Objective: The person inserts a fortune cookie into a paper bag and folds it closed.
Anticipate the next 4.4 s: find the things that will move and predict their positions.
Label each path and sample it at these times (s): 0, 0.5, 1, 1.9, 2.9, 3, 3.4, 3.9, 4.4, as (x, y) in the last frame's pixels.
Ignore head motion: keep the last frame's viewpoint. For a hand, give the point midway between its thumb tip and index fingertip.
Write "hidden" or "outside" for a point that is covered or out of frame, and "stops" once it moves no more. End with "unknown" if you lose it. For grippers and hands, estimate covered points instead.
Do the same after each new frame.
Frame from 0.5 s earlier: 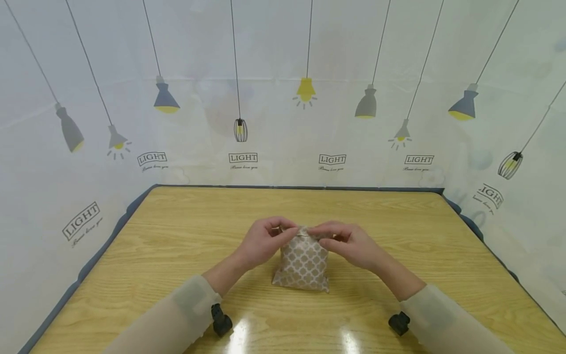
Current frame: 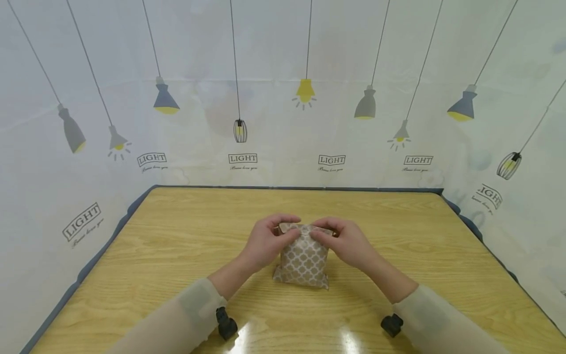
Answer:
left hand: (300, 224) (299, 229) (295, 232) (299, 228) (293, 227) (292, 226) (291, 226) (290, 228) (290, 232)
right hand: (310, 229) (310, 231) (316, 233) (314, 228) (318, 228) (318, 227) (323, 227) (320, 229) (321, 232)

